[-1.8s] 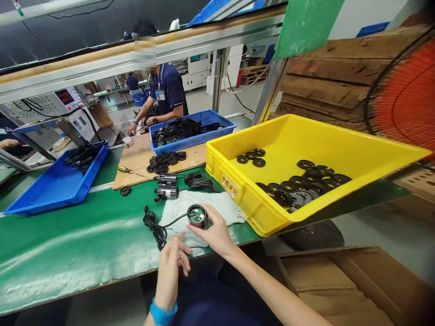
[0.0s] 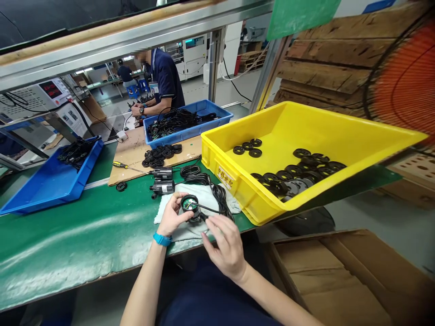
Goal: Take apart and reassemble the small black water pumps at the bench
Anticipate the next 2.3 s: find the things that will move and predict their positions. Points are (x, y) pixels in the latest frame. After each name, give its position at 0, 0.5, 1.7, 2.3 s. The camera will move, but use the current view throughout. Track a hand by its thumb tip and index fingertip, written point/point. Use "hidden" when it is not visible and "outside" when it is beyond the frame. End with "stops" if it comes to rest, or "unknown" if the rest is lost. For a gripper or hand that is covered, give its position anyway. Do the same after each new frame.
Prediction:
left hand: (195, 212)/(188, 195) (204, 221)/(193, 198) (197, 228)/(199, 205) (211, 225)/(205, 203)
right hand: (204, 227)/(204, 214) (200, 203)/(198, 205) (200, 201)/(201, 205) (207, 199)/(210, 204)

